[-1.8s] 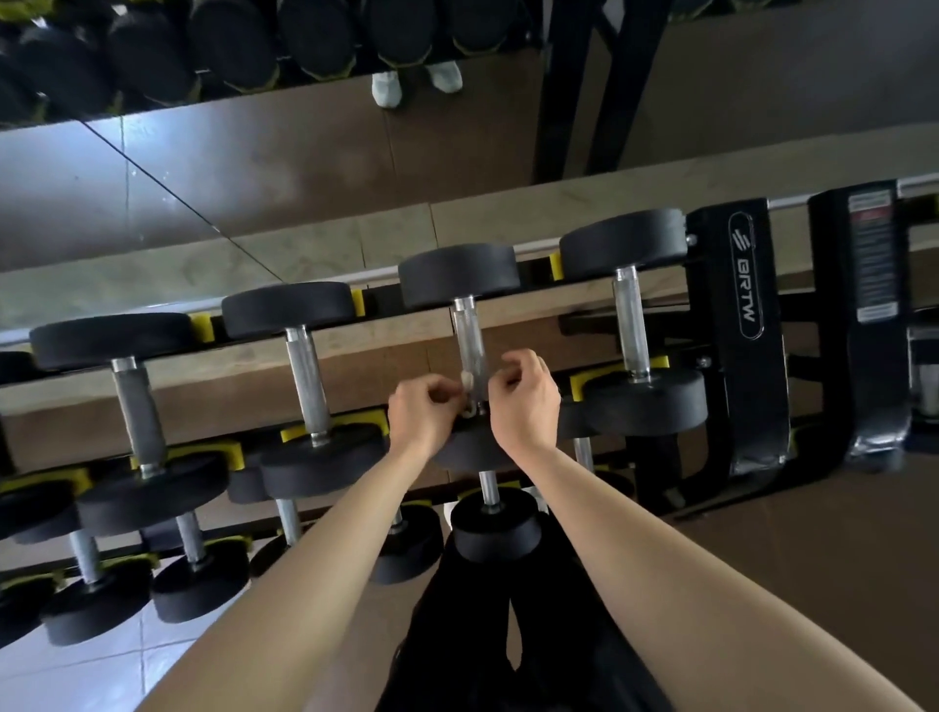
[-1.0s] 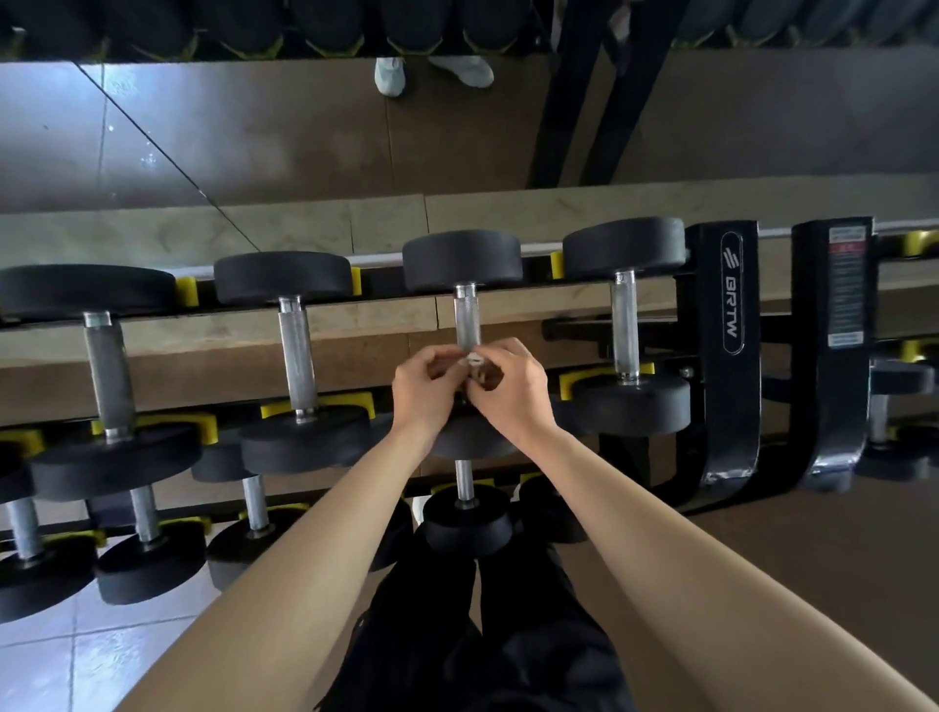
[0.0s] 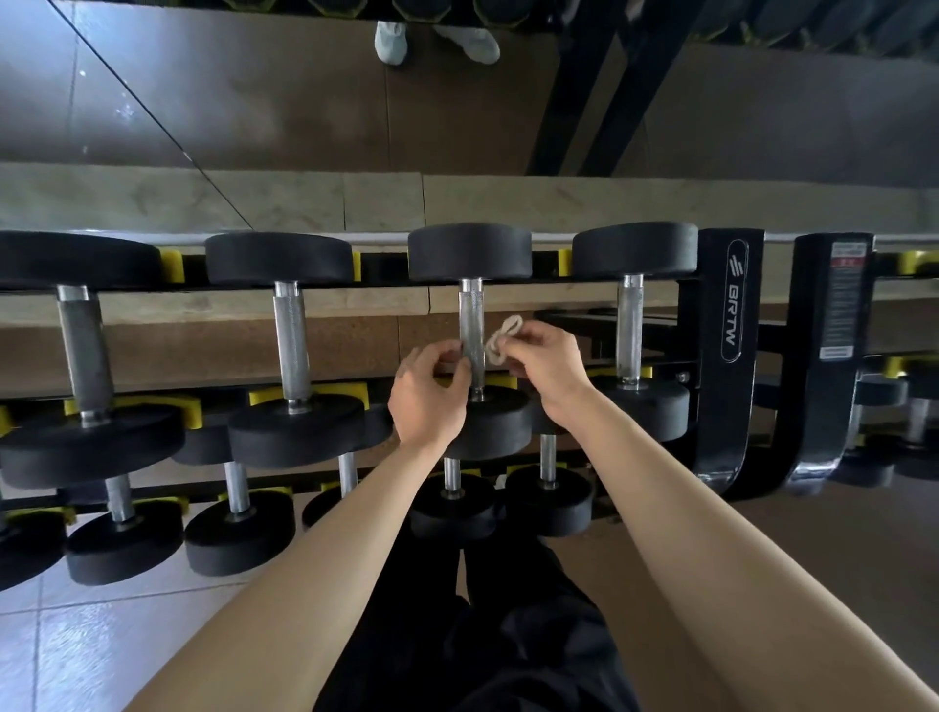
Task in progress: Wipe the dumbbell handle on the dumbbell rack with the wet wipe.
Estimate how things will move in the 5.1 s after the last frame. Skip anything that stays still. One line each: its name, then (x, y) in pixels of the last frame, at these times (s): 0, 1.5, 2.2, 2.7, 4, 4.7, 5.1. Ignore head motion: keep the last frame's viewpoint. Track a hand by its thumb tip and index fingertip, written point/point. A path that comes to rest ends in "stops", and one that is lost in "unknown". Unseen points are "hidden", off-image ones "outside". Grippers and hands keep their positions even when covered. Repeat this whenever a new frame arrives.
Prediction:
white wet wipe: (502, 338) (474, 287) (464, 324) (475, 378) (491, 345) (528, 309) (490, 299)
left hand: (463, 359)/(456, 344) (450, 287)/(448, 293) (434, 330)/(427, 332) (451, 379)/(446, 381) (484, 349)/(487, 342) (460, 325)/(464, 319) (457, 289)/(470, 298)
right hand: (498, 341)/(496, 340) (506, 298)/(504, 288) (487, 335)/(486, 333) (498, 383)/(498, 382) (511, 348)/(508, 339) (524, 321)/(522, 321) (491, 300)/(475, 292)

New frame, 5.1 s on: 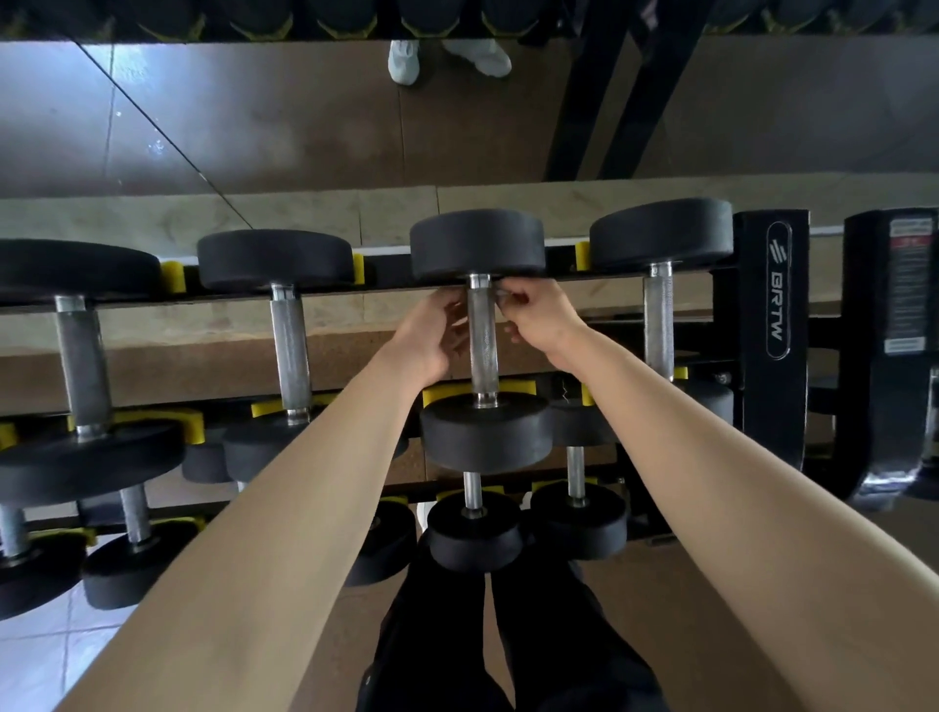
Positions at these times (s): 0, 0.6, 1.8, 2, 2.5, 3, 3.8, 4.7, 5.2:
white wet wipe: (500, 298) (463, 284) (499, 317) (499, 330) (499, 385) (488, 398) (500, 397) (679, 367) (662, 288)
left hand: (464, 289)/(479, 297) (466, 287)/(464, 290) (460, 332)/(461, 323) (463, 339)/(463, 333) (472, 379)/(467, 372) (471, 400)/(460, 382) (467, 399)/(451, 389) (670, 368)/(665, 363) (658, 290)/(650, 285)
right hand: (501, 299)/(485, 292) (508, 278)/(514, 265) (504, 322)/(513, 314) (502, 342)/(505, 328) (510, 393)/(505, 380) (505, 397)/(501, 393) (518, 401)/(509, 399) (694, 357)/(687, 343) (696, 344)/(692, 327)

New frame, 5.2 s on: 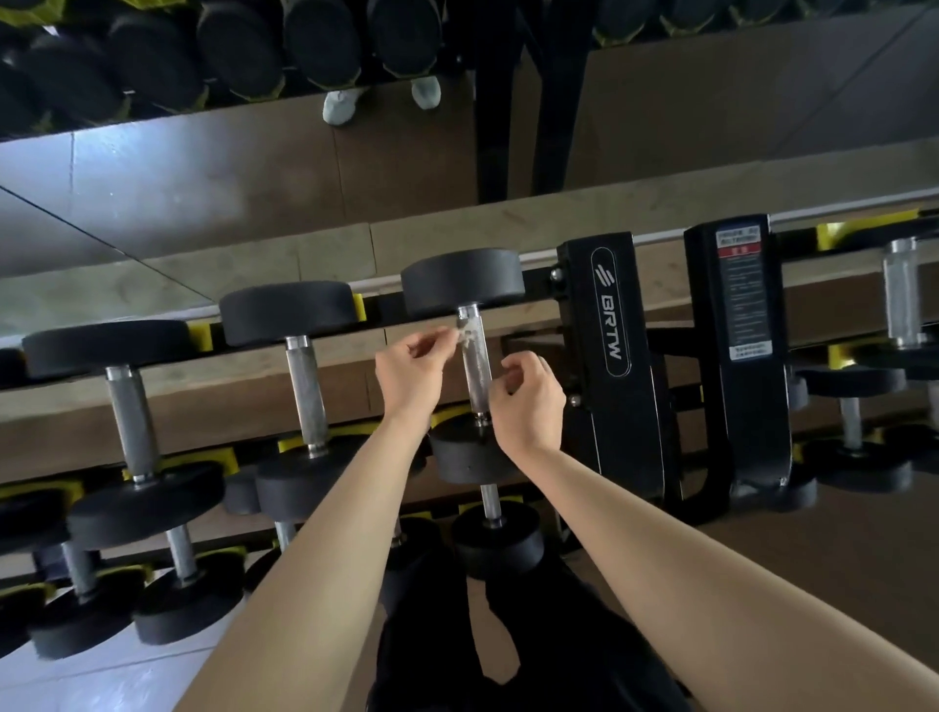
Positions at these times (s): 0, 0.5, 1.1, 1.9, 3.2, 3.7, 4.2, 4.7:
white wet wipe: (461, 332) (475, 372) (482, 327) (496, 379) (467, 311) (475, 309) (473, 339) (456, 315)
left hand: (455, 334)/(450, 330) (476, 382)/(473, 381) (460, 378)/(468, 380) (462, 385)/(468, 374) (452, 318)/(460, 325) (462, 317)/(466, 323) (462, 337)/(465, 334) (454, 324)/(452, 324)
right hand: (506, 380)/(505, 362) (484, 386)/(484, 360) (487, 328)/(484, 322) (500, 391)/(503, 387) (480, 317)/(480, 316) (492, 309)/(495, 309) (485, 347)/(480, 324) (488, 315)/(487, 308)

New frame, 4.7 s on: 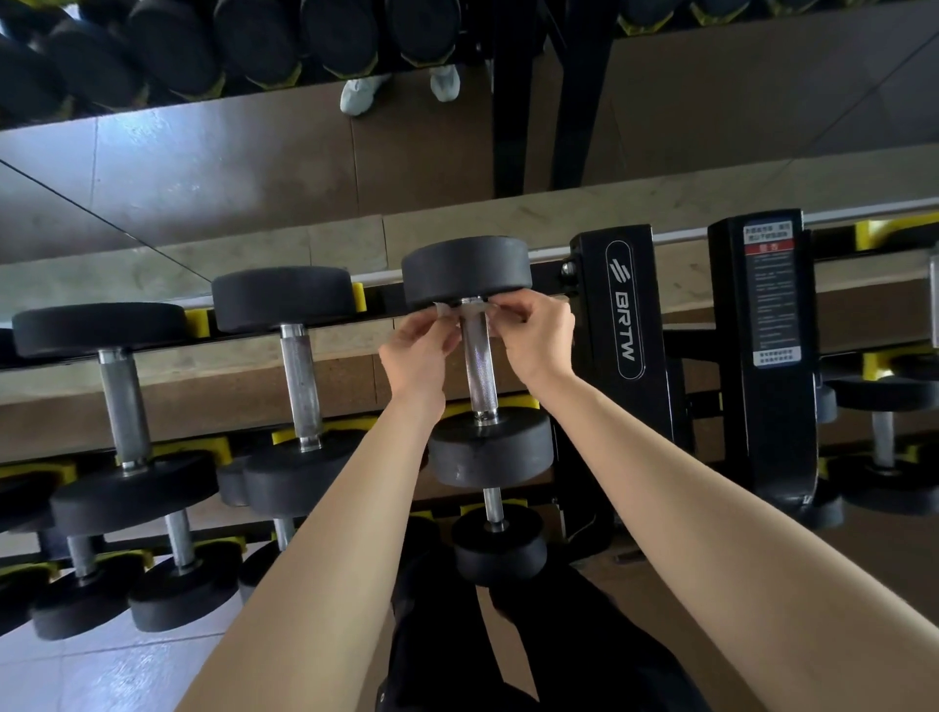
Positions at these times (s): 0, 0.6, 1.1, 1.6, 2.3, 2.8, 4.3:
white wet wipe: (458, 307) (478, 301) (477, 323) (479, 378) (477, 416) (518, 344) (500, 356)
left hand: (455, 316)/(454, 317) (461, 310)/(459, 311) (454, 332)/(459, 335) (465, 382)/(451, 391) (460, 408)/(440, 415) (441, 353)/(449, 345) (460, 365)/(465, 363)
right hand: (492, 309)/(491, 301) (501, 304)/(499, 304) (501, 320)/(504, 320) (497, 371)/(503, 375) (485, 413)/(498, 415) (532, 345)/(541, 346) (509, 355)/(510, 351)

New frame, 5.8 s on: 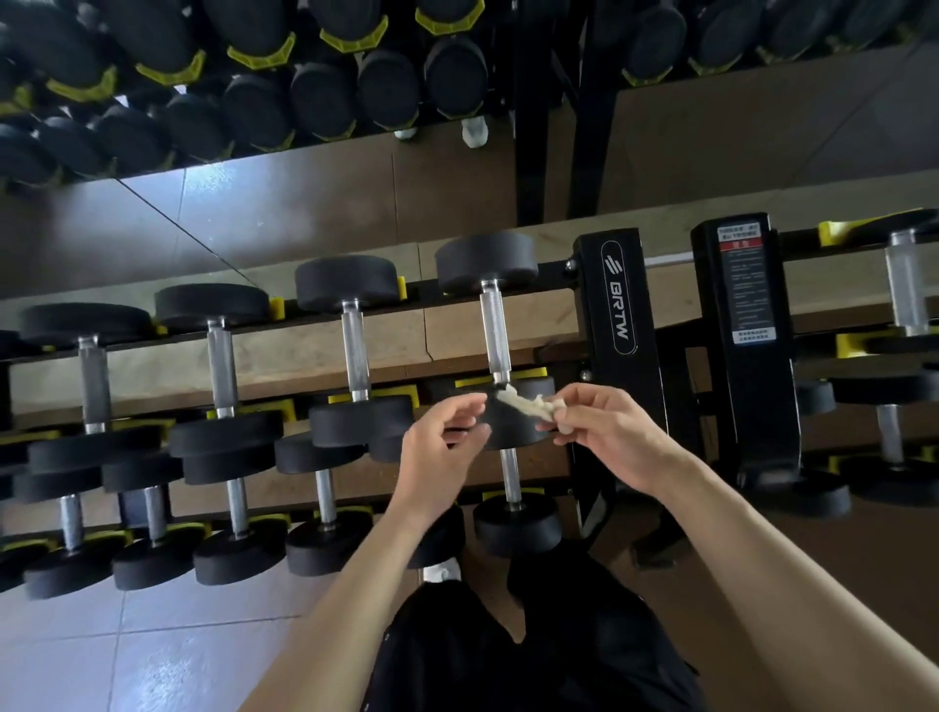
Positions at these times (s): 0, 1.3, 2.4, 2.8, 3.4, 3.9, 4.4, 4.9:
white wet wipe: (527, 404) (507, 509) (513, 492) (514, 463) (521, 464) (510, 483) (506, 454) (504, 445)
left hand: (485, 426)/(484, 398) (506, 509)/(504, 506) (513, 487)/(510, 487) (500, 487)/(503, 478) (503, 488)/(505, 483) (518, 495)/(509, 471) (494, 452)/(491, 459) (495, 451)/(494, 448)
right hand: (554, 417)/(548, 420) (505, 513)/(508, 507) (516, 501)/(511, 486) (513, 458)/(514, 457) (520, 466)/(520, 456) (510, 483)/(511, 478) (512, 463)/(513, 454) (515, 445)/(517, 444)

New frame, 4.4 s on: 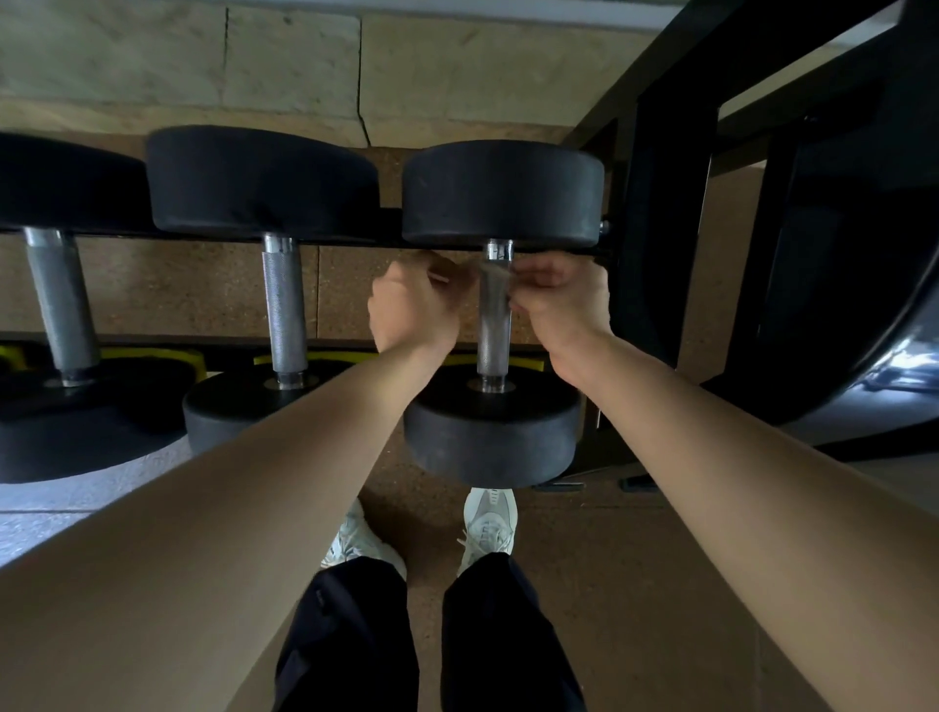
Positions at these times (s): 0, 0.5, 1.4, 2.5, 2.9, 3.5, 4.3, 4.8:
white wet wipe: (494, 269) (493, 251) (499, 255) (510, 336) (477, 322) (488, 366) (468, 315) (477, 331)
left hand: (469, 260)/(458, 277) (470, 262)/(469, 253) (494, 261)/(485, 258) (494, 368)/(490, 355) (441, 283)/(454, 311) (476, 334)/(477, 342) (448, 318)/(447, 320) (475, 342)/(475, 342)
right hand: (506, 291)/(511, 270) (517, 255)/(519, 254) (513, 255)/(519, 248) (510, 296)/(517, 294) (499, 340)/(494, 327) (491, 352)/(488, 353) (507, 311)/(497, 302) (484, 329)/(487, 332)

